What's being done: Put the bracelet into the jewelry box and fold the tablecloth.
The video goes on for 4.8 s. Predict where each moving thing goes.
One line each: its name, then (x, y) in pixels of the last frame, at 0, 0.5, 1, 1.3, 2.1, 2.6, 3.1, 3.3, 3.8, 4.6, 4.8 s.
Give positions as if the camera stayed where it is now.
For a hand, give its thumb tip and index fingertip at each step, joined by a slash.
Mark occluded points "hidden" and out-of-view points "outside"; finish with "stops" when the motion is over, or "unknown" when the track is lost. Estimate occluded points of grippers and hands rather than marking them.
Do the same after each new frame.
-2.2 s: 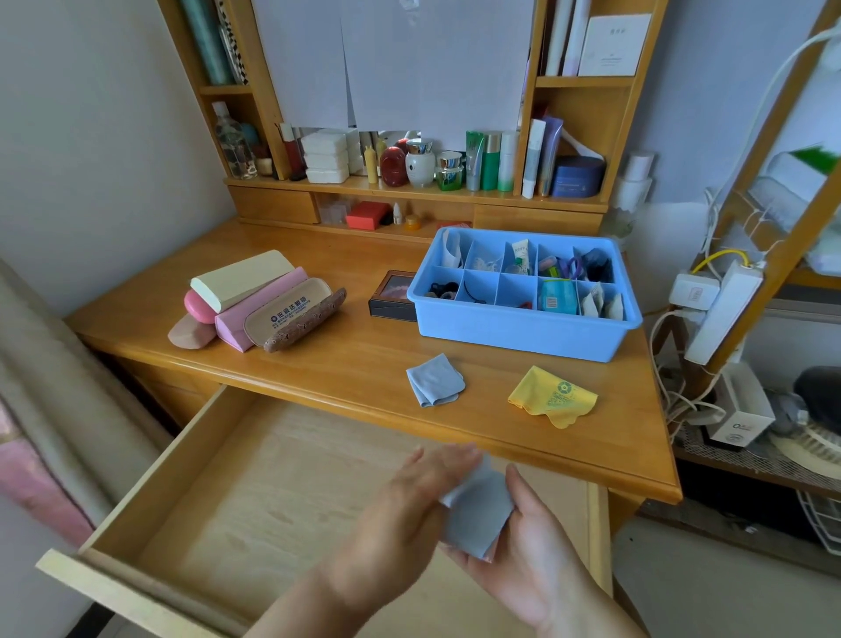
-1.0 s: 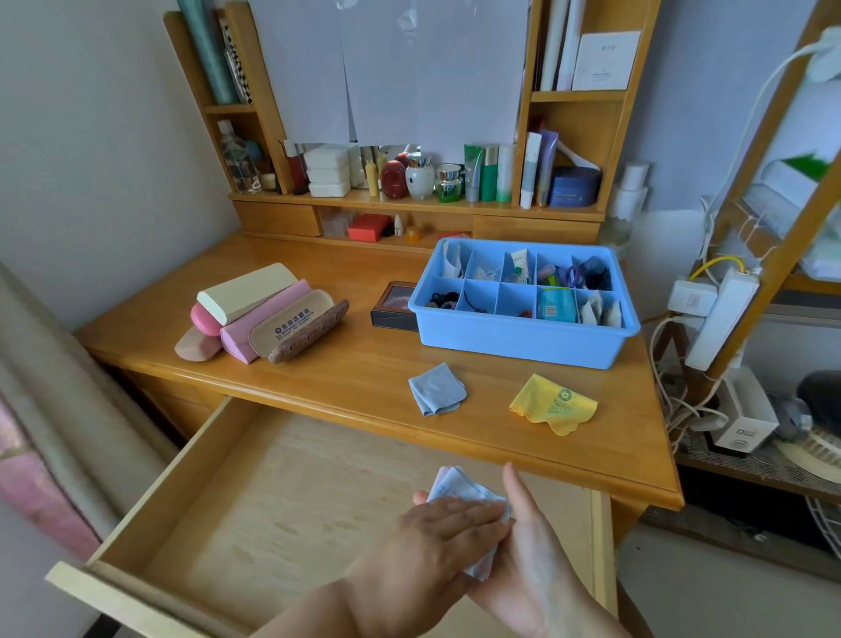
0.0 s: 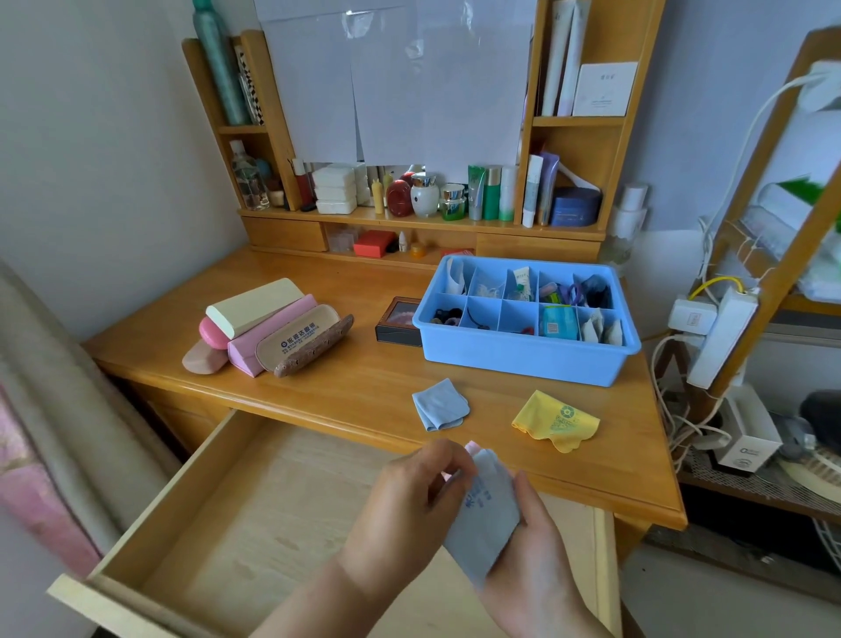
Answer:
stack of pale blue and pink lens cloths: (482, 513) (472, 509) (394, 373) (383, 391) (375, 390) stops
yellow lens cloth: (556, 420) (556, 420) (556, 420) (529, 415) (534, 435) (542, 440) (556, 434) (549, 443) (545, 404) (559, 435) (551, 437)
left hand: (460, 477)/(476, 484) (450, 475)/(445, 463) (379, 368)/(377, 364) (376, 379)/(358, 344) (519, 454)/(513, 454) (533, 430)/(529, 428) (554, 439)/(553, 438) (547, 426)/(549, 431) (503, 357)/(516, 366) (512, 373)/(517, 333) (504, 381)/(512, 373)
right hand: (504, 456)/(458, 451) (471, 479)/(449, 456) (436, 379)/(428, 367) (531, 388)/(525, 382) (555, 452)/(546, 445) (563, 444)/(556, 447) (559, 461)/(554, 448) (550, 437)/(549, 434) (566, 387)/(564, 390) (585, 376)/(583, 372) (577, 373)/(581, 379)

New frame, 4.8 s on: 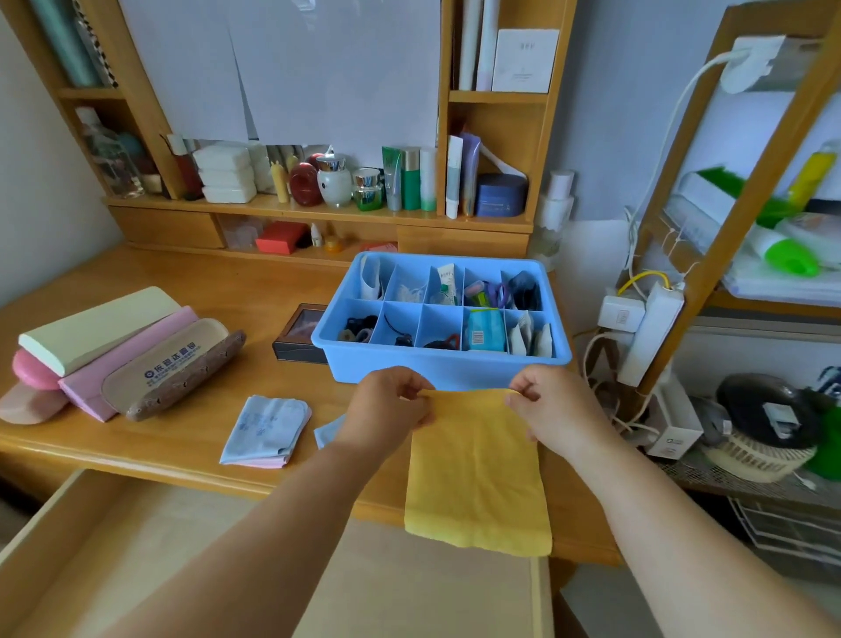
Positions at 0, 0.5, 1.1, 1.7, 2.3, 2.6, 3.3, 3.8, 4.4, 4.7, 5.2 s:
yellow lens cloth: (477, 471) (469, 444) (469, 440) (475, 450) (472, 481) (437, 464) (304, 537) (248, 547) (225, 565) (216, 443) (251, 426)
left hand: (423, 407)/(431, 398) (419, 437)/(434, 439) (418, 418)/(442, 420) (469, 420)/(469, 416) (464, 466)/(464, 465) (468, 507)/(469, 497) (331, 482)/(315, 489) (256, 520)/(244, 528) (223, 545)/(226, 484) (205, 451)/(211, 447) (231, 435)/(240, 444)
right hand: (504, 392)/(508, 400) (499, 433)/(494, 433) (500, 444)/(500, 447) (477, 421)/(477, 424) (462, 444)/(456, 450) (454, 456)/(449, 468) (352, 501)/(342, 451) (304, 480)/(301, 487) (293, 508)/(293, 510) (264, 446)/(251, 448) (272, 453)/(265, 454)

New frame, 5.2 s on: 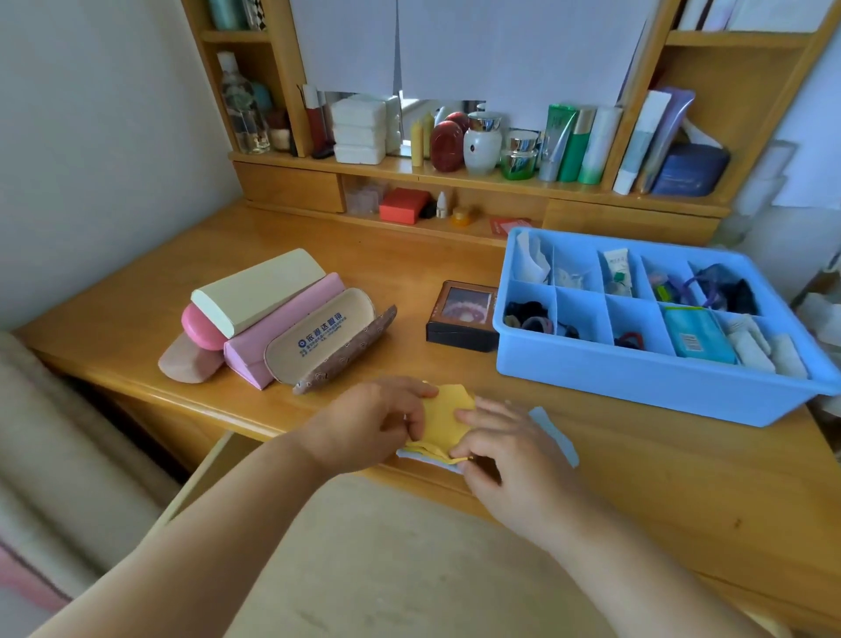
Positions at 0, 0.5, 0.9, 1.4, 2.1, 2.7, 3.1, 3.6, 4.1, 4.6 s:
stack of pale blue and pink lens cloths: (427, 460) (427, 460) (422, 459) (422, 465) (477, 567) (419, 488) (381, 444) (439, 433) (482, 452) (539, 522)
yellow lens cloth: (443, 421) (446, 416) (420, 407) (419, 416) (458, 515) (437, 436) (405, 411) (457, 404) (494, 420) (489, 429)
small blue lens cloth: (556, 435) (556, 435) (556, 435) (535, 469) (495, 538) (490, 500) (452, 450) (490, 422) (537, 447) (546, 455)
brown patterned glasses case: (331, 341) (331, 341) (331, 341) (331, 341) (331, 341) (331, 341) (331, 341) (331, 341) (364, 374) (475, 470)
left hand: (399, 423)/(419, 437) (435, 422)/(400, 424) (416, 417)/(408, 413) (416, 420)/(408, 415) (457, 472)/(495, 483) (462, 478)/(473, 449) (441, 458)/(433, 425) (259, 349)/(264, 365) (355, 414)/(344, 399) (480, 514)/(444, 437)
right hand: (454, 452)/(442, 451) (452, 456)/(434, 447) (554, 409)/(555, 399) (522, 433)/(517, 437) (494, 466)/(447, 488) (506, 461)/(481, 467) (455, 429)/(458, 461) (483, 430)/(481, 417) (524, 450)/(520, 436) (536, 443)/(541, 441)

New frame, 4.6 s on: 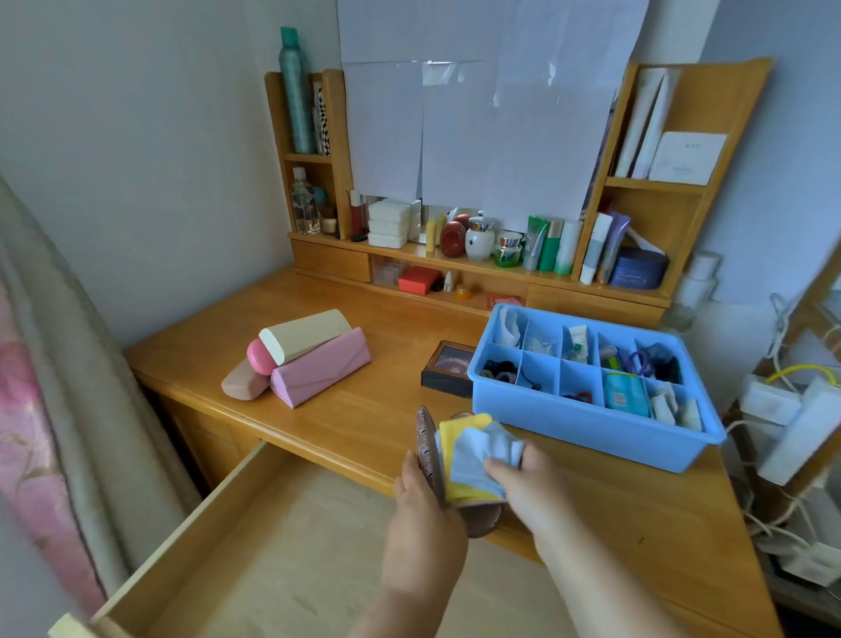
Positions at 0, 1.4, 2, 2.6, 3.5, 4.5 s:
yellow lens cloth: (453, 445) (463, 452) (539, 490) (514, 467) (537, 450) (541, 459)
small blue lens cloth: (484, 458) (478, 473) (540, 519) (538, 477) stops
brown patterned glasses case: (440, 474) (463, 474) (541, 517) (539, 464) (541, 453) (531, 464)
left hand: (440, 506)/(421, 450) (442, 503)/(460, 485) (484, 506)/(500, 491) (503, 432)/(517, 432) (534, 489)/(522, 494) (530, 511)/(541, 524)
right hand: (487, 458)/(490, 457) (497, 474)/(505, 464) (554, 534)/(550, 520) (567, 492)/(555, 481) (547, 491)/(548, 495) (553, 486)/(531, 484)

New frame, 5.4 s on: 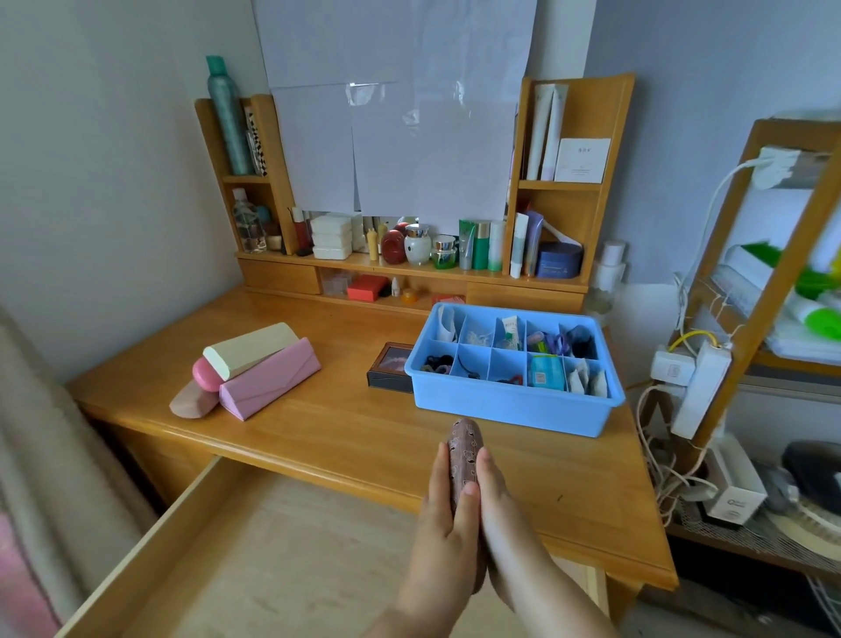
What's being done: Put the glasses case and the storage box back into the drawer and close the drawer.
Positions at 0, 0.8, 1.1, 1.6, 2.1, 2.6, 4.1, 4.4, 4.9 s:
brown patterned glasses case: (465, 474) (371, 432) (363, 444) (361, 444) (365, 442) (271, 523) (206, 602) stops
cream glasses case: (251, 349) (251, 349) (251, 349) (222, 359) (204, 561) (193, 555) (168, 577) (168, 577) hidden
bright pink glasses case: (206, 374) (206, 374) (206, 374) (206, 374) (206, 374) (206, 374) (224, 350) (204, 436) (155, 568)
left hand: (470, 480)/(448, 438) (274, 444)/(258, 419) (246, 373)/(225, 327) (214, 380)/(211, 368) (190, 599)/(170, 559) (160, 605)/(204, 530) (222, 352)/(204, 345) (187, 456)/(196, 447) (137, 553)/(141, 531)
right hand: (478, 447)/(447, 458) (381, 407)/(397, 396) (374, 417)/(385, 402) (375, 419)/(381, 401) (377, 417)/(385, 403) (288, 492)/(288, 458) (280, 419)/(275, 404) (240, 404)/(253, 383) (193, 535)/(203, 517)

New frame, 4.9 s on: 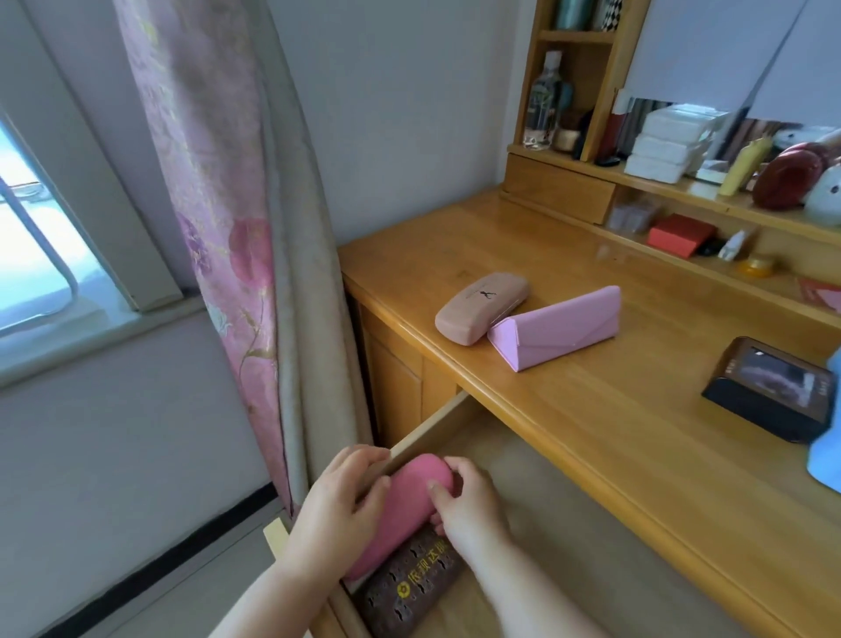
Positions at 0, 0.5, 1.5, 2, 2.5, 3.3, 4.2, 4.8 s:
brown patterned glasses case: (414, 579) (414, 579) (414, 579) (414, 579) (414, 579) (478, 528) (468, 584) (468, 584)
bright pink glasses case: (401, 509) (405, 480) (399, 493) (416, 488) (414, 495) (410, 512) stops
tan glasses case: (482, 306) (463, 319) (453, 507) (429, 562) (457, 571) (501, 599) (441, 593) (441, 593)
lilac triangular glasses case: (557, 328) (557, 328) (557, 328) (557, 328) (557, 328) (557, 328) (557, 328) (582, 453)
left hand: (384, 478)/(391, 455) (416, 507)/(400, 428) (382, 484)/(393, 469) (409, 510)/(425, 490) (404, 531)/(424, 506) (480, 556)/(463, 484) (550, 361)/(523, 294) (538, 470)/(546, 420)
right hand: (432, 480)/(438, 458) (484, 340)/(447, 285) (406, 618)/(382, 581) (472, 560)/(430, 486) (508, 575)/(471, 502) outside/(539, 507) (612, 462)/(602, 442) (681, 497)/(674, 406)

